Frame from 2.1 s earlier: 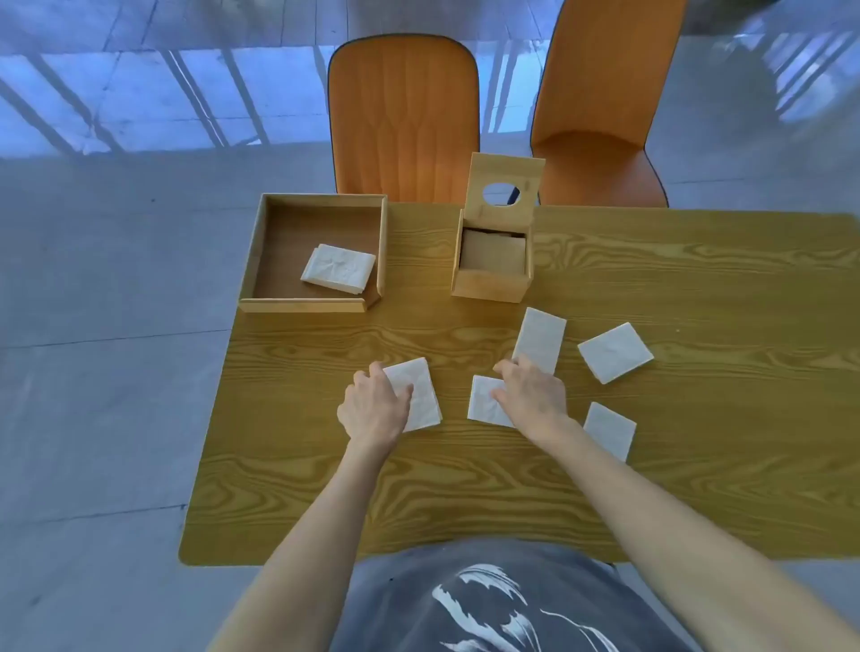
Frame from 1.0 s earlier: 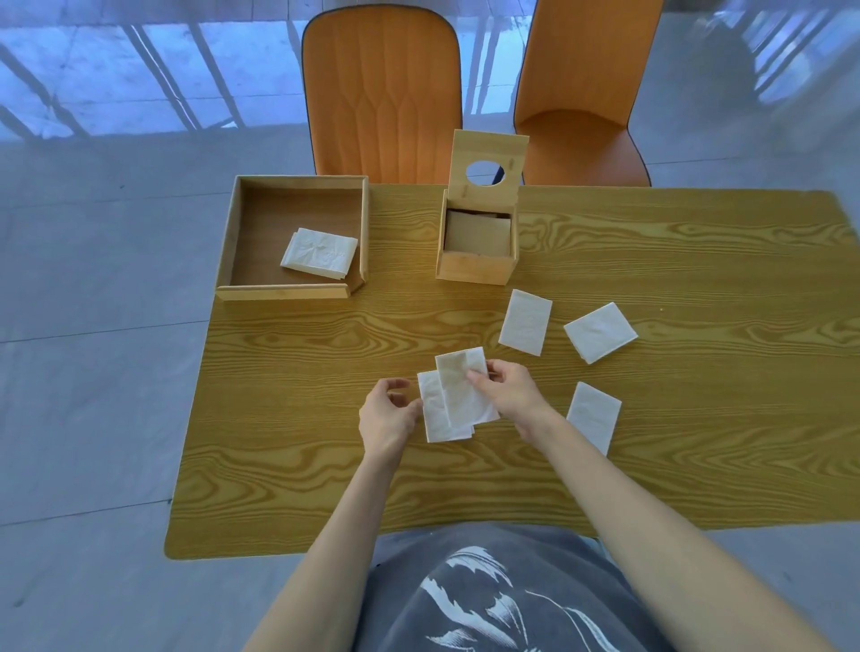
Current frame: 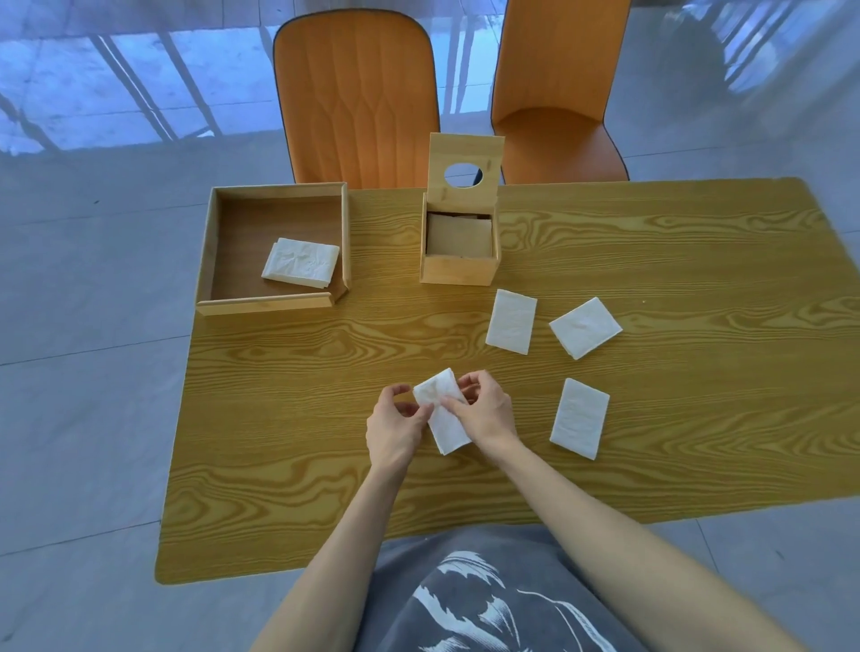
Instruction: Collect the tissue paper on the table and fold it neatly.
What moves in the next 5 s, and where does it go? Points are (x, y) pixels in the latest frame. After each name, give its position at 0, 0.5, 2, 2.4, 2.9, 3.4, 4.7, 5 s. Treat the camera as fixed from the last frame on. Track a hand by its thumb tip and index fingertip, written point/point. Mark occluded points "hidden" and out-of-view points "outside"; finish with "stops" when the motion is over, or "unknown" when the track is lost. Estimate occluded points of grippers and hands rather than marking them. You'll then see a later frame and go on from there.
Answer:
white folded tissue: (441, 413) (482, 417) (487, 403) (472, 389) (463, 389) (461, 398) (475, 379) (475, 380)
white folded tissue: (445, 409) (484, 415) hidden hidden hidden hidden hidden hidden
white folded tissue: (579, 418) (579, 418) (494, 398) hidden hidden hidden hidden hidden
white folded tissue: (511, 321) (511, 321) (511, 321) (511, 321) (506, 321) (505, 352) hidden hidden
left hand: (433, 400)/(411, 387) (478, 401)/(478, 402) (470, 381)/(485, 384) (463, 379)/(456, 370) (450, 377)/(447, 372) (443, 382)/(447, 379) (463, 367)/(454, 362) (463, 366)/(454, 362)
right hand: (441, 397)/(459, 383) (520, 387)/(523, 389) (498, 397)/(503, 394) (514, 340)/(525, 343) (506, 336)/(526, 341) (510, 371)/(515, 363) (592, 335)/(619, 358) (574, 335)/(584, 352)

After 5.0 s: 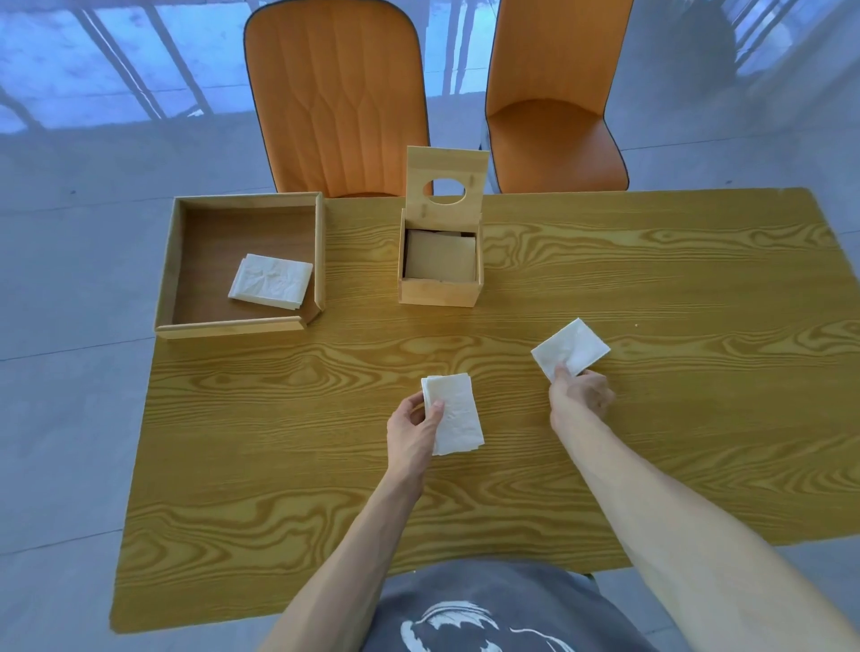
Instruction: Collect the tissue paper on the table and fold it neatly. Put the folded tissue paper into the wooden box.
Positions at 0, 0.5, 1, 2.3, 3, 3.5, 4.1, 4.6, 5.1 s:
white folded tissue: (453, 414) (451, 419) (444, 433) (435, 417) (441, 349) (442, 257) (440, 260) (440, 258) (448, 258)
white folded tissue: (570, 348) (529, 366) (451, 428) hidden hidden hidden hidden hidden hidden
left hand: (440, 400)/(431, 393) (431, 405)/(427, 400) (420, 417)/(425, 421) (412, 437)/(412, 416) (414, 340)/(410, 326) (416, 228)/(412, 230) (413, 240)/(393, 226) (406, 241)/(394, 233) (281, 258)/(280, 255)
right hand: (560, 363)/(571, 380) (538, 382)/(540, 382) (467, 441)/(470, 436) (454, 433)/(453, 419) (469, 349)/(472, 334) (472, 240)/(480, 236) (462, 241)/(481, 231) (468, 239)/(482, 234) (346, 243)/(345, 242)

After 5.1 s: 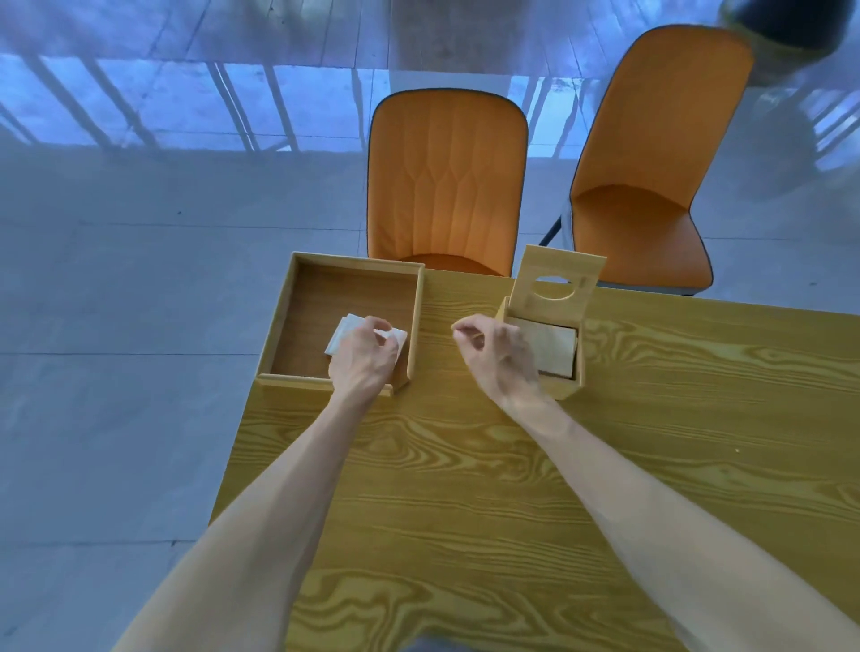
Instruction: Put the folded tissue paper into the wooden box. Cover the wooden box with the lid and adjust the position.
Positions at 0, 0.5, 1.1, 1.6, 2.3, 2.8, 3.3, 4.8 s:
stack of white tissues: (364, 339) (368, 341) (370, 339) (350, 352) (363, 351) (482, 322) (541, 345) (547, 350)
left hand: (391, 331)/(387, 325) (350, 330)/(331, 315) (356, 342)/(349, 333) (343, 360)/(349, 341) (344, 354)/(344, 345) (451, 303)/(455, 293) (518, 324)/(510, 321) (537, 246)/(506, 281)
right hand: (460, 329)/(455, 326) (381, 361)/(378, 354) (384, 358)/(378, 339) (376, 354)/(372, 344) (394, 345)/(390, 338) (514, 317)/(516, 313) (573, 332)/(576, 342) (605, 257)/(580, 305)

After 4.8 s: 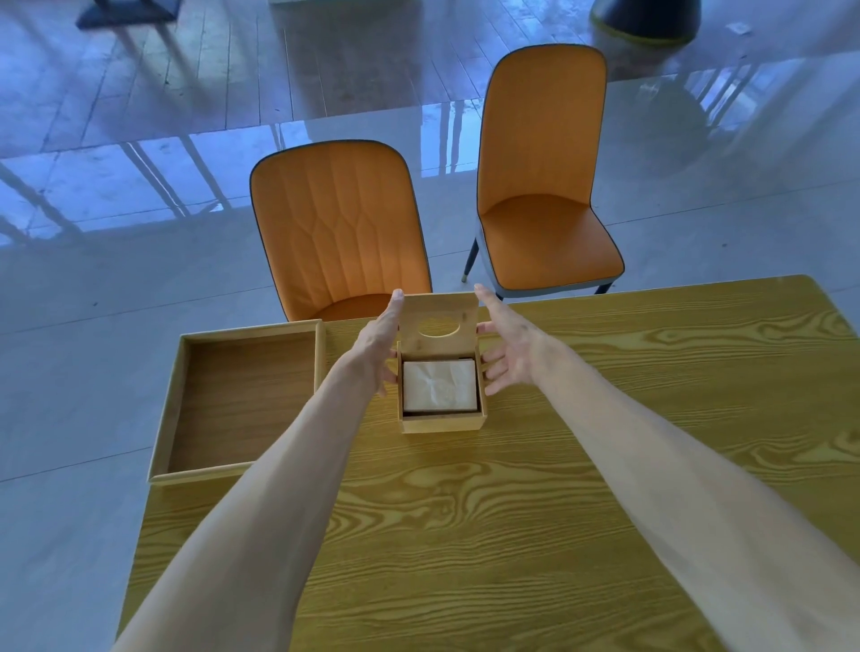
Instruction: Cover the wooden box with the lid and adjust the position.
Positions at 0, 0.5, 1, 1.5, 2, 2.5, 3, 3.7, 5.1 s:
wooden lid with oval hole: (438, 324) (437, 346) (439, 366) (440, 377) stops
left hand: (404, 290)/(395, 325) (402, 351)/(396, 350) (410, 390)/(398, 377) (411, 413)/(396, 393) (411, 424)/(398, 404) (410, 424)/(399, 406) (427, 402)/(393, 382) stops
right hand: (471, 288)/(470, 334) (480, 335)/(479, 351) (484, 374)/(488, 376) (484, 397)/(485, 386) (480, 410)/(487, 390) (481, 412)/(486, 391) (440, 374)/(444, 358) (443, 373)/(440, 371) (439, 371)/(443, 368)

